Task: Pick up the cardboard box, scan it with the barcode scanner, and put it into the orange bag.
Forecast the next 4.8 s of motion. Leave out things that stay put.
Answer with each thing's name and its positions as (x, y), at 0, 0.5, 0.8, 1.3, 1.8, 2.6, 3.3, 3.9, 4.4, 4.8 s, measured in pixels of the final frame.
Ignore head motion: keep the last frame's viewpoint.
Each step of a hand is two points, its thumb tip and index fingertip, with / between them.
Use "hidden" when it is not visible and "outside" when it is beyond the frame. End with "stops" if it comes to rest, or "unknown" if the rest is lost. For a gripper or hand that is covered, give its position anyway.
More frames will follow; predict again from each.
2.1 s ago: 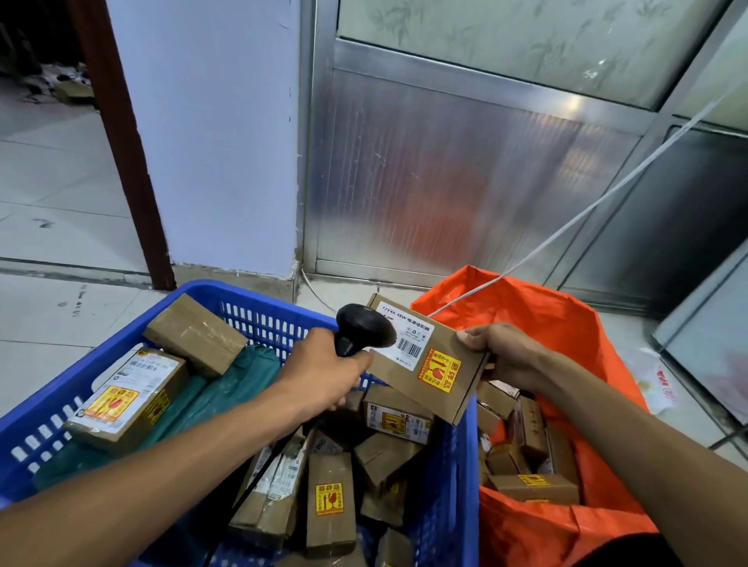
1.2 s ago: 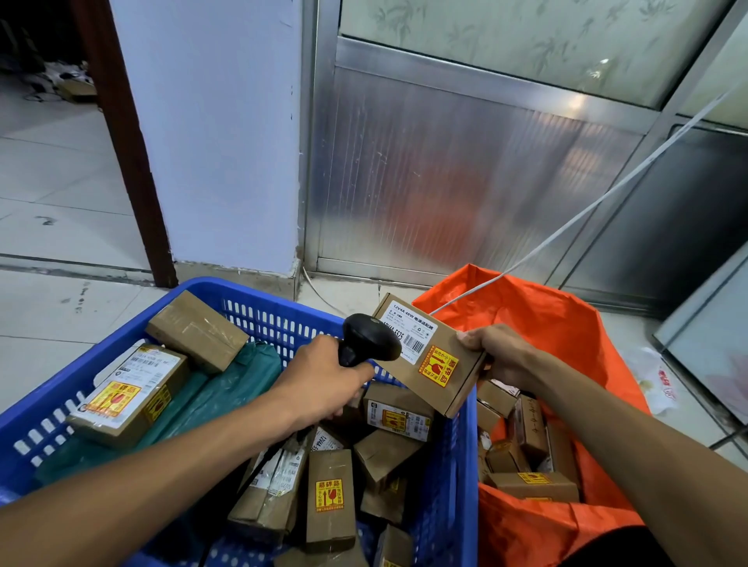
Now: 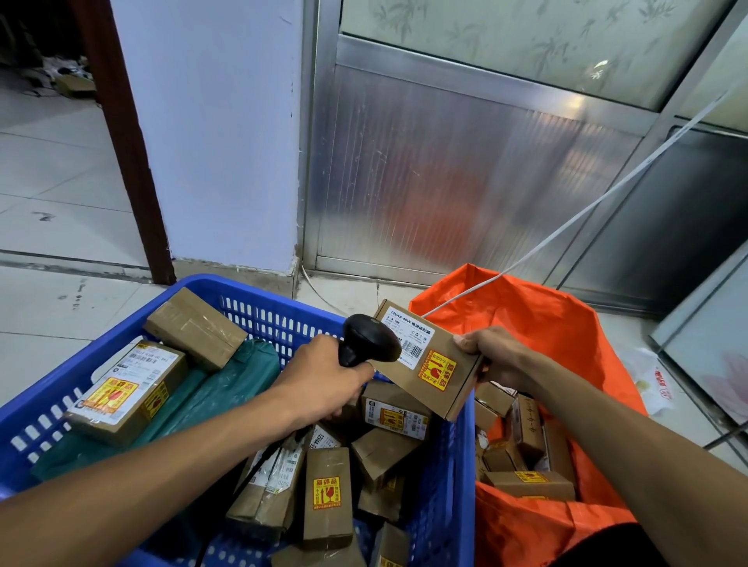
black barcode scanner: (368, 339) (368, 339) (366, 338) (367, 340) (367, 347) (371, 350) (364, 343) (355, 336) stops
flat cardboard box with separate stickers: (427, 359) (428, 357) (429, 334) (486, 336) (537, 409) (504, 423) stops
left hand: (365, 365)/(360, 381) (365, 367)/(360, 381) (364, 367)/(360, 381) (364, 367)/(359, 381) (364, 373)/(354, 386) (368, 376)/(360, 386) (359, 372)/(351, 384) (352, 364)/(347, 377) stops
right hand: (454, 343)/(451, 351) (456, 344)/(455, 350) (464, 331)/(464, 336) (515, 341)/(515, 344) (550, 407)/(552, 413) (543, 405)/(549, 410) (424, 374)/(434, 387) (414, 414)/(416, 398) (414, 428)/(420, 410) (416, 443)/(416, 415)

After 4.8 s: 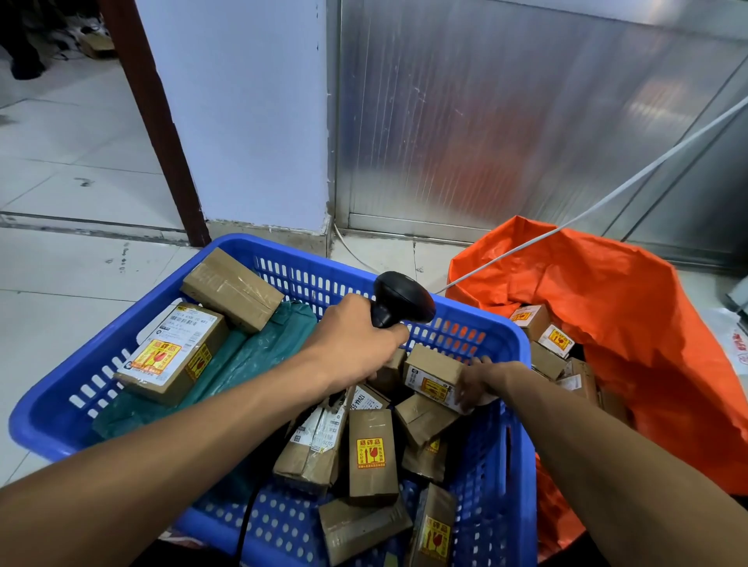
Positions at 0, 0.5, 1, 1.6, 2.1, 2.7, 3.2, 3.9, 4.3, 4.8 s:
black barcode scanner: (401, 298) (403, 299) (414, 298) (416, 305) (412, 310) (416, 321) (420, 321) (420, 323) (422, 326) (422, 335)
small labeled cardboard box: (437, 379) (441, 383) (427, 410) (441, 374) (468, 325) (476, 317) (476, 320) (511, 305) (606, 347) (598, 369)
left hand: (398, 329)/(392, 345) (401, 329)/(396, 344) (410, 325)/(403, 340) (413, 335)/(402, 345) (408, 339)/(397, 354) (412, 350)/(399, 363) (413, 351)/(402, 363) (417, 354)/(408, 368) (419, 353)/(410, 363) (420, 362)/(402, 364)
right hand: (463, 409)/(462, 380) (466, 401)/(458, 393) (459, 419)/(458, 397) (472, 374)/(472, 360) (493, 333)/(507, 320) (501, 324)/(513, 318) (500, 326)/(511, 319) (535, 320)/(528, 324) (609, 360)/(609, 355) (604, 378)/(609, 377)

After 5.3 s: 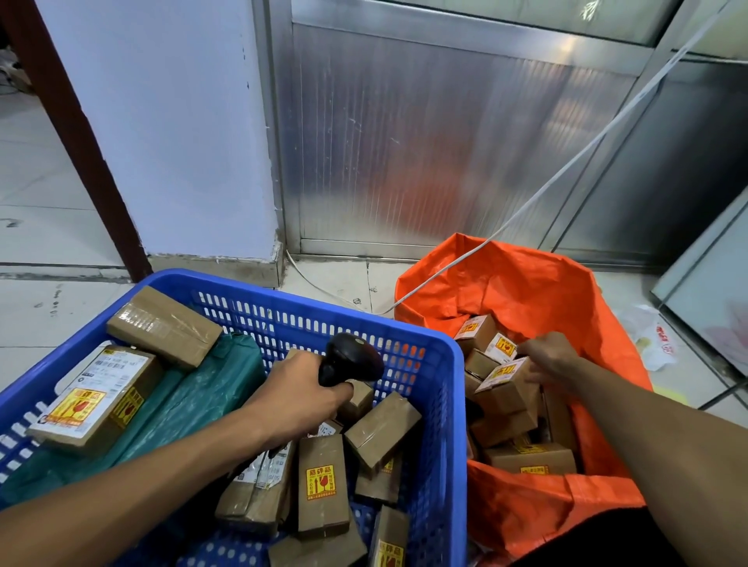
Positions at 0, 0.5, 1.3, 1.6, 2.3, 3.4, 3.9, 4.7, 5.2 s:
black barcode scanner: (349, 359) (346, 349) (319, 315) (315, 311) (313, 306) (324, 313) (319, 319) stops
small labeled cardboard box: hidden hidden (273, 422) (273, 419) (308, 398) (374, 355) (383, 334) (371, 350) (366, 354)
left hand: (347, 386)/(338, 389) (342, 377)/(328, 389) (321, 341)/(310, 353) (314, 339)/(301, 350) (312, 334)/(298, 345) (324, 341)/(311, 347) (317, 344)/(308, 350) (316, 344)/(306, 354) (318, 344)/(308, 358)
right hand: (520, 355)/(524, 357) (459, 297)/(448, 294) (278, 450)/(297, 427) (258, 440)/(279, 394) (296, 409)/(304, 402) (388, 345)/(376, 315) (401, 334)/(399, 312) (388, 341)/(388, 319) (382, 347)/(382, 329)

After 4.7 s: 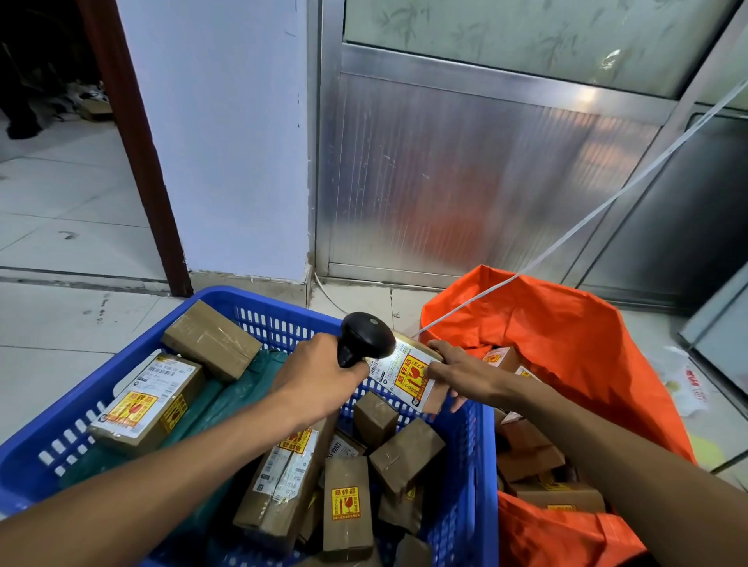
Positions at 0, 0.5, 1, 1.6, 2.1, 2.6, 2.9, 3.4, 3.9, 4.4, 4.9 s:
black barcode scanner: (363, 338) (364, 338) (355, 336) (352, 339) (356, 339) (368, 349) (375, 354) (385, 360) (384, 358) (379, 350) (366, 338)
small labeled cardboard box: (408, 373) (403, 377) (401, 375) (416, 360) (472, 333) (552, 379) (595, 400) (585, 439) (581, 454) (581, 454) hidden
left hand: (362, 363)/(353, 372) (365, 364)/(355, 376) (363, 361)/(356, 381) (360, 364)/(355, 381) (363, 364)/(361, 377) (376, 374)/(370, 388) (381, 380)/(376, 392) (392, 386)/(385, 394) (387, 384)/(384, 392) (382, 377)/(378, 388) (370, 362)/(369, 371)
right hand: (424, 365)/(422, 345) (418, 371)/(416, 354) (417, 370)/(416, 353) (436, 363)/(436, 352) (491, 343)/(488, 345) (553, 381)/(555, 385) (586, 404)/(632, 399) (576, 422)/(606, 414) (554, 415)/(571, 408) (465, 403)/(485, 417) (485, 422)/(496, 414)

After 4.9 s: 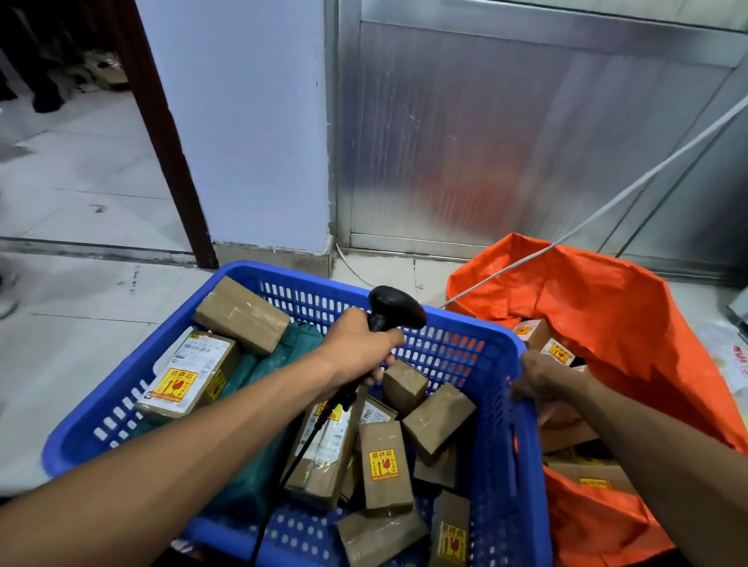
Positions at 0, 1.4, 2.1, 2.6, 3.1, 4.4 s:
black barcode scanner: (393, 311) (332, 236) (324, 226) (339, 245) (369, 260) (406, 315)
taped oblong cardboard box: (241, 314) hidden hidden (403, 305) (467, 297) (467, 337)
left hand: (397, 336)/(396, 345) (340, 257)/(344, 274) (338, 250)/(336, 266) (350, 271)/(350, 287) (373, 288)/(370, 302) (414, 345)/(408, 364)

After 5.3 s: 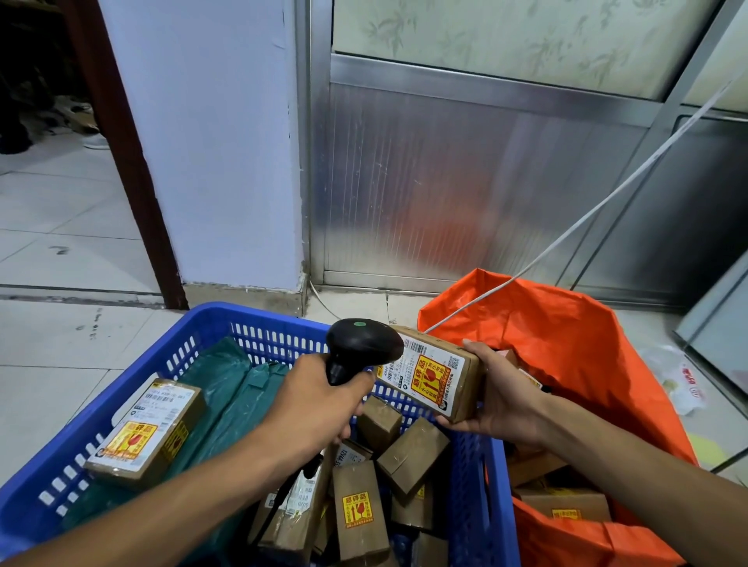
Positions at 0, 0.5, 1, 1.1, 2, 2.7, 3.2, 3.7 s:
black barcode scanner: (359, 348) (360, 348) (360, 350) (359, 351) (364, 360) (373, 371) stops
taped oblong cardboard box: (429, 372) (430, 373) (443, 366) (454, 357) (592, 386) (587, 411) (573, 405) (575, 413)
left hand: (366, 375)/(361, 398) (366, 375)/(359, 400) (366, 378)/(361, 396) (365, 379)/(360, 398) (368, 387)/(360, 407) (375, 397)/(369, 409) stops
right hand: (459, 345)/(437, 364) (459, 346)/(438, 364) (471, 341)/(452, 359) (479, 335)/(461, 351) (590, 368)/(592, 382) (573, 399)/(585, 409) (571, 414)/(582, 420) (545, 397)/(558, 398)

